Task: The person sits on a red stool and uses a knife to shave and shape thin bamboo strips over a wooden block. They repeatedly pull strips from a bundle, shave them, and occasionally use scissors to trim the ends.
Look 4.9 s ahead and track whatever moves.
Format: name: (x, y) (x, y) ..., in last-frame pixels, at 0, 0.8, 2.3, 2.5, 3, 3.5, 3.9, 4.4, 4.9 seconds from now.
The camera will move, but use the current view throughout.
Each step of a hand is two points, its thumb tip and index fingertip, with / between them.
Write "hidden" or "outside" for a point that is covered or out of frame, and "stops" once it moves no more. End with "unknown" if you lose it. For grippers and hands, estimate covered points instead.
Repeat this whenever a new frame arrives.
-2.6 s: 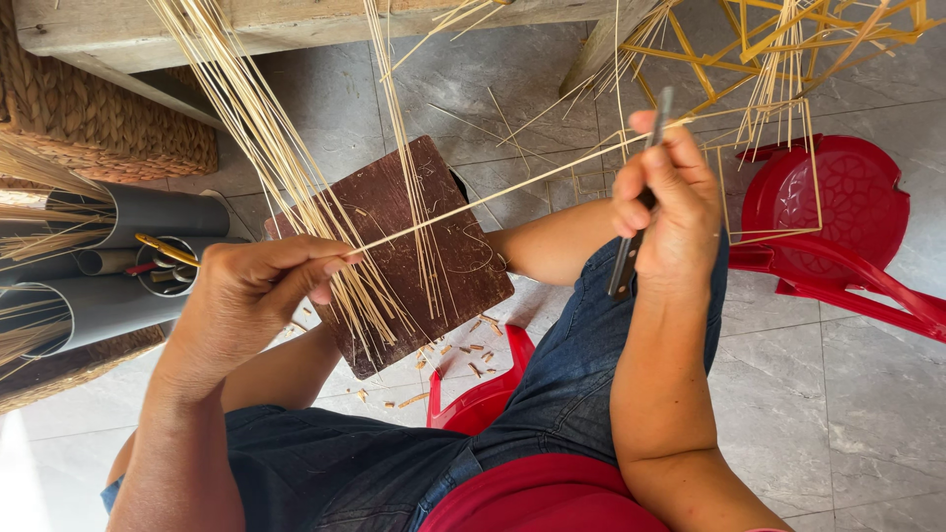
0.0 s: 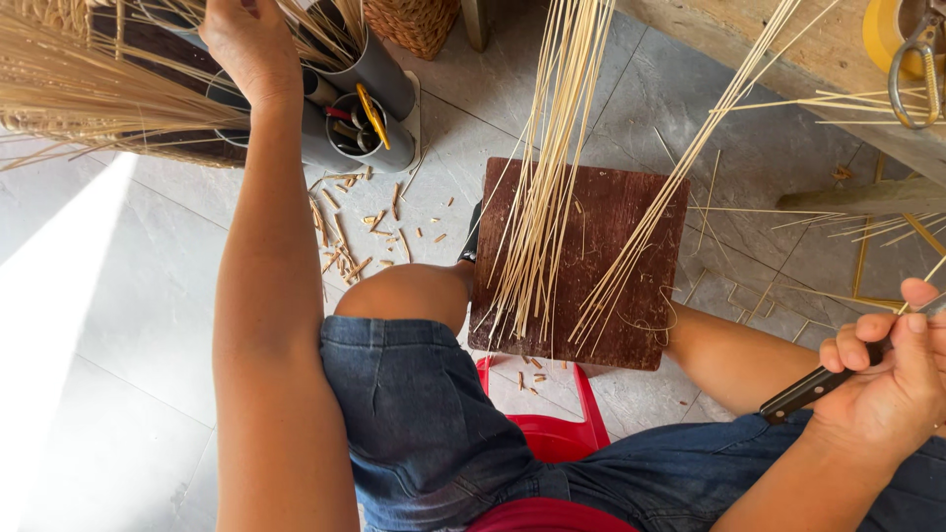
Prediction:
black-handled knife: (865, 356) (826, 349) (723, 343) (724, 342) (747, 355) (728, 353) (794, 371) (922, 418) outside
thin bamboo strip: hidden hidden hidden hidden (831, 126) outside outside (846, 324) (841, 261)
left hand: outside (425, 84)/(416, 77) (616, 173)/(604, 175) (613, 161)/(604, 165) (681, 189)/(664, 196) (663, 304)/(660, 289) (659, 297)/(664, 289) (562, 253)/(579, 243) (499, 201)/(511, 198)
right hand: (920, 318)/(909, 305) (880, 318)/(858, 314) (740, 313)/(722, 285) (741, 313)/(721, 284) (761, 325)/(761, 280) (737, 325)/(737, 284) (814, 340)/(816, 297) outside outside

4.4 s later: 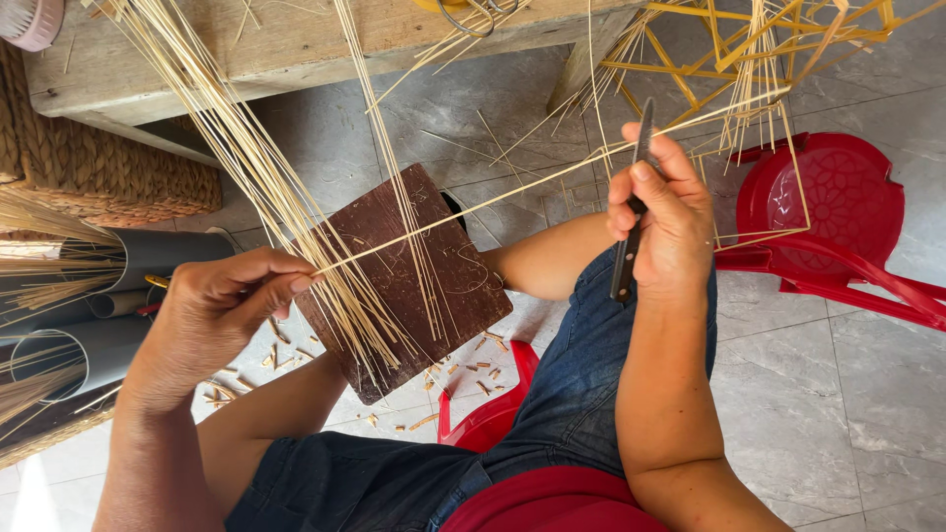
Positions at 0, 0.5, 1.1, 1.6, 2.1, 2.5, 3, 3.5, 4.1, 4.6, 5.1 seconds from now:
black-handled knife: (636, 199) (713, 184) (480, 271) (496, 249) (508, 245) (608, 202) (494, 269) (551, 227) (632, 201) (678, 191) (725, 180)
thin bamboo strip: (535, 180) (509, 140) (617, 129) (579, 119) (532, 125) (592, 121) (597, 123) (605, 146) (552, 167) (517, 185) (449, 120)
left hand: (304, 285)/(316, 268) (236, 284)/(251, 274) (403, 255)/(405, 253) (404, 253)/(406, 250) (404, 261)/(407, 255) (393, 257)/(396, 250) (406, 269)/(420, 268) (378, 272)/(386, 262) (302, 276)/(317, 256) (269, 278)/(286, 259) (263, 257)/(280, 249)
right hand: (639, 164)/(634, 130) (728, 139)/(735, 101) (461, 255)/(447, 204) (485, 240)/(513, 176) (493, 231)/(496, 177) (612, 165)/(643, 112) (478, 255)/(465, 207) (539, 200)/(538, 157) (632, 164)/(646, 116) (686, 147)/(706, 101) (745, 129)/(760, 88)

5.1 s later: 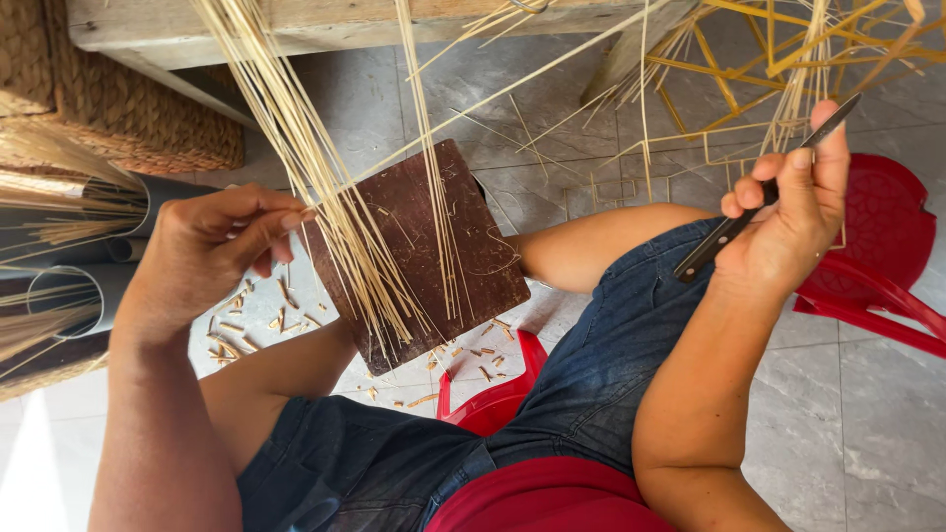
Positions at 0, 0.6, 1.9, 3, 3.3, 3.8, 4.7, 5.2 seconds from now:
black-handled knife: (769, 189) (547, 231) (511, 265) (509, 266) (588, 210) (544, 237) (554, 211) (510, 268)
thin bamboo strip: (495, 98) (631, 117) (580, 123) (583, 128) (599, 141) (581, 133) (398, 191) (493, 206)
left hand: (293, 217)/(310, 211) (455, 242)/(459, 238) (464, 247)/(471, 247) (461, 246)/(466, 250) (454, 255)/(460, 260) (460, 235)/(461, 220) (401, 195)/(401, 196) (467, 231)/(466, 220)
right hand: (799, 138)/(820, 97) (525, 211)/(510, 179) (499, 243)/(482, 205) (498, 243)/(482, 207) (578, 181)/(567, 146) (525, 226)/(505, 200) (544, 198)/(566, 137) (495, 246)/(479, 191)

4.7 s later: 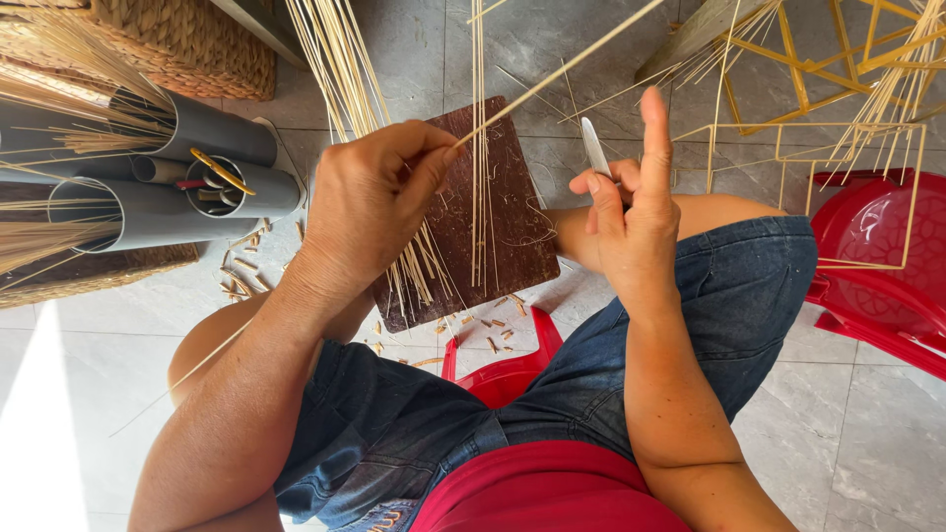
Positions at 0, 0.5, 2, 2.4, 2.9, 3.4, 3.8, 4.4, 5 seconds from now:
black-handled knife: (609, 192) (556, 247) (599, 240) (556, 259) (561, 262) (560, 260) (610, 231) (587, 245) (558, 258)
thin bamboo strip: (451, 148) (552, 177) (564, 185) (564, 193) (574, 201) (567, 203) (546, 228) (532, 222) (534, 223)
left hand: (454, 153)/(452, 154) (520, 202)/(520, 189) (520, 220)/(521, 206) (521, 225)/(525, 204) (529, 234)/(533, 212) (527, 238)/(531, 217) (525, 245)/(530, 229) (509, 242)/(512, 227) (518, 238)/(519, 223)
right hand: (599, 177)/(637, 113) (546, 222)/(535, 160) (590, 228)/(582, 159) (550, 241)/(538, 188) (558, 242)/(541, 196) (557, 239)/(537, 202) (609, 208)/(583, 191) (588, 218)/(564, 191) (549, 238)/(525, 206)

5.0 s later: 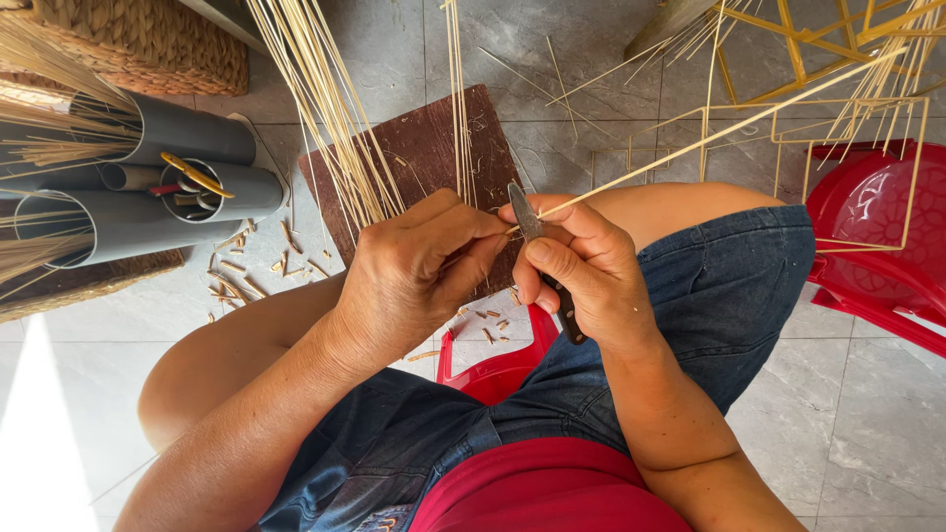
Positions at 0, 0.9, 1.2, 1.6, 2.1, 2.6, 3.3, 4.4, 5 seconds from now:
black-handled knife: (545, 262) (610, 221) (568, 244) (618, 218) (779, 185) (581, 230) (582, 239) (761, 185) (611, 216)
thin bamboo strip: (517, 228) (487, 246) (444, 265) (425, 280) (387, 267) (419, 266) (421, 267) (421, 210) (432, 206)
left hand: (502, 244)/(502, 229) (496, 250)/(491, 236) (499, 245)/(497, 234) (488, 253)/(486, 242) (452, 232)/(448, 228) (484, 227)/(480, 220) (484, 225)/(483, 217) (425, 220)/(423, 218) (435, 214)/(431, 206)
right hand: (535, 241)/(510, 207) (611, 194)/(587, 175) (564, 215)/(542, 197) (630, 187)/(607, 166) (813, 133)/(846, 88) (578, 201)/(567, 150) (593, 197)/(583, 146) (777, 144)/(788, 89) (625, 193)/(645, 97)

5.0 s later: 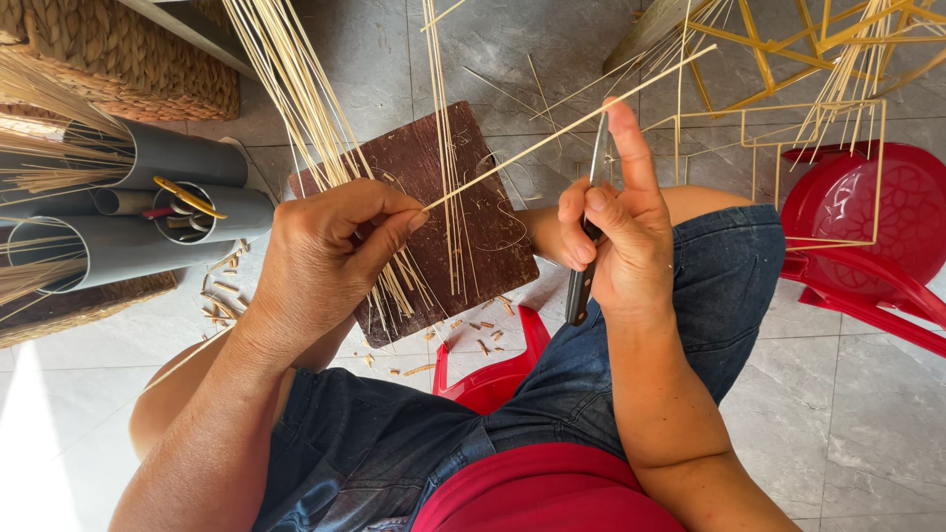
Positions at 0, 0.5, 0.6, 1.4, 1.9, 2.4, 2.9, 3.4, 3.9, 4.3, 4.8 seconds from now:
black-handled knife: (590, 219) (567, 244) (531, 248) (644, 193) (515, 251) (557, 222) (704, 175) (513, 252) (544, 240) (532, 250) (518, 257)
thin bamboo strip: (417, 214) (418, 213) (420, 211) (423, 223) (428, 221) (425, 216) (408, 196) (464, 214) (460, 224) (486, 207) (485, 216)
left hand: (419, 222)/(416, 215) (424, 222)/(418, 215) (423, 220)/(417, 213) (422, 228)/(418, 223) (439, 220)/(440, 209) (429, 224)/(430, 219) (405, 209)/(406, 210) (465, 221)/(464, 208) (458, 228)/(459, 220) (457, 232)/(454, 218) (469, 235)/(467, 221)
right hand: (601, 196)/(616, 106) (550, 220)/(550, 161) (522, 238)/(510, 182) (663, 157)/(658, 115) (510, 224)/(497, 175) (550, 191)/(537, 156) (722, 128)/(724, 87) (497, 226)/(478, 190) (541, 202)/(521, 173) (522, 222)/(506, 180) (508, 229)/(486, 203)

